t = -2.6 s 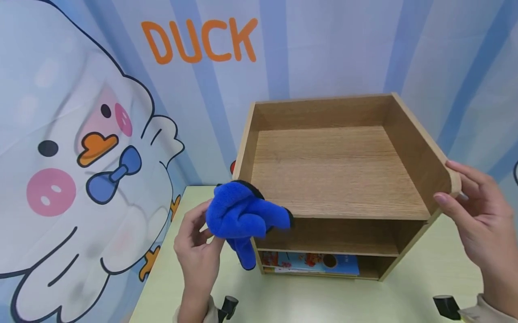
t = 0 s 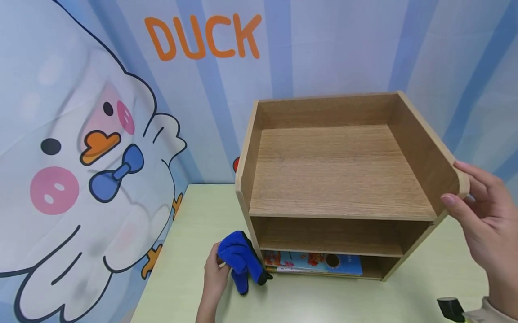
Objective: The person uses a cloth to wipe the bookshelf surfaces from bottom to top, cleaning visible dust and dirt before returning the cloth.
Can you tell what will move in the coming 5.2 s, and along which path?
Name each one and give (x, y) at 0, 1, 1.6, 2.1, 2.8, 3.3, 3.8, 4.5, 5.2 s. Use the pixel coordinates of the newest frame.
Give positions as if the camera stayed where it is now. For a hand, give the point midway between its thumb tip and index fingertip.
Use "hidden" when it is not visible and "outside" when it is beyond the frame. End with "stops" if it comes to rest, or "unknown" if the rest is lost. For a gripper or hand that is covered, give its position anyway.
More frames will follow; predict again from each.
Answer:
blue cloth with black trim: (241, 257) (250, 259) (249, 256) (247, 253) (244, 241) (237, 228) (226, 199) (220, 180) (223, 177)
left hand: (233, 244) (247, 239) (249, 237) (250, 235) (245, 224) (241, 213) (231, 192) (221, 179) (227, 174)

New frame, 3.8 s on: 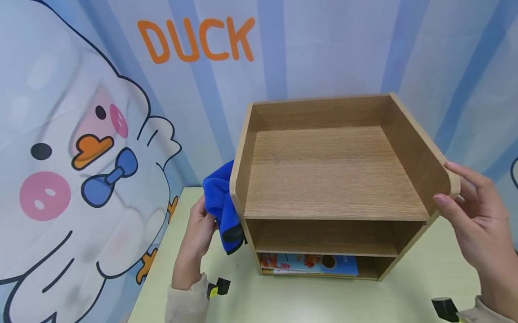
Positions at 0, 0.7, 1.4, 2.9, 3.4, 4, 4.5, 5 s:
blue cloth with black trim: (221, 202) (215, 183) (218, 180) (234, 221) (241, 235) (244, 241) (244, 240) (242, 232)
left hand: (227, 194) (216, 181) (222, 177) (242, 209) (246, 218) (248, 221) (249, 218) (247, 211)

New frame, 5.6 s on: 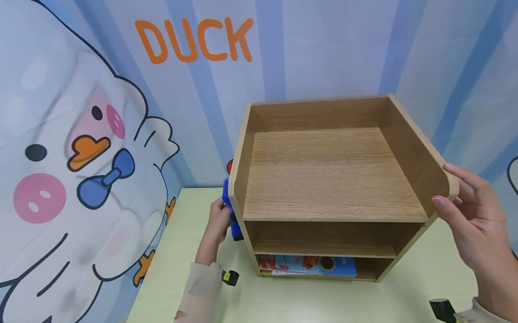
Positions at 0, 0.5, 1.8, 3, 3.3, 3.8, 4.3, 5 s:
blue cloth with black trim: (230, 206) (223, 187) (218, 173) (233, 218) (237, 231) (244, 247) stops
left hand: (239, 197) (230, 190) (219, 181) (243, 203) (246, 210) (248, 216) (249, 216) (248, 210)

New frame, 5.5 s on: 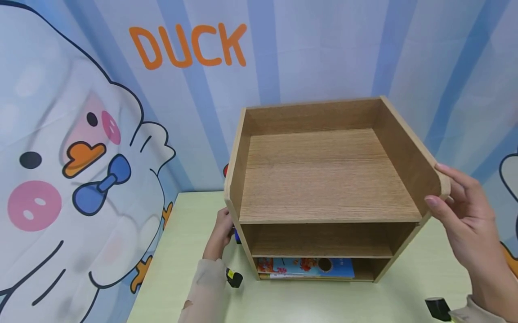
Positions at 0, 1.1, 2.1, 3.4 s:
blue cloth with black trim: (236, 236) (218, 168) (217, 150) (221, 155)
left hand: (243, 204) (224, 178) (217, 161) (227, 167)

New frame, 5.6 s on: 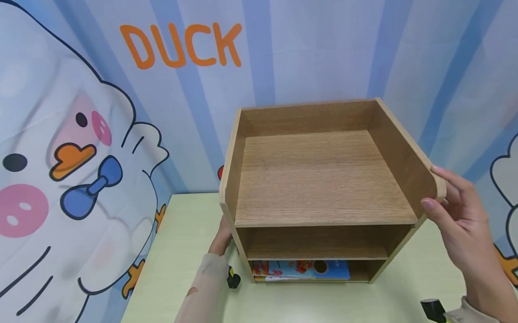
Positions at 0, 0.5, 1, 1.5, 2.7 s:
blue cloth with black trim: hidden hidden hidden (219, 165) (218, 133)

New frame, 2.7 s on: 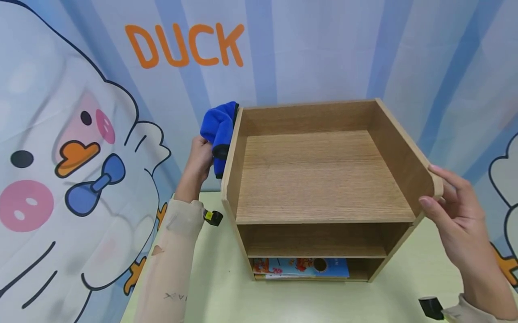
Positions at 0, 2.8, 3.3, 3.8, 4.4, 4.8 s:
blue cloth with black trim: (220, 132) hidden hidden (222, 170) (220, 155) (218, 146)

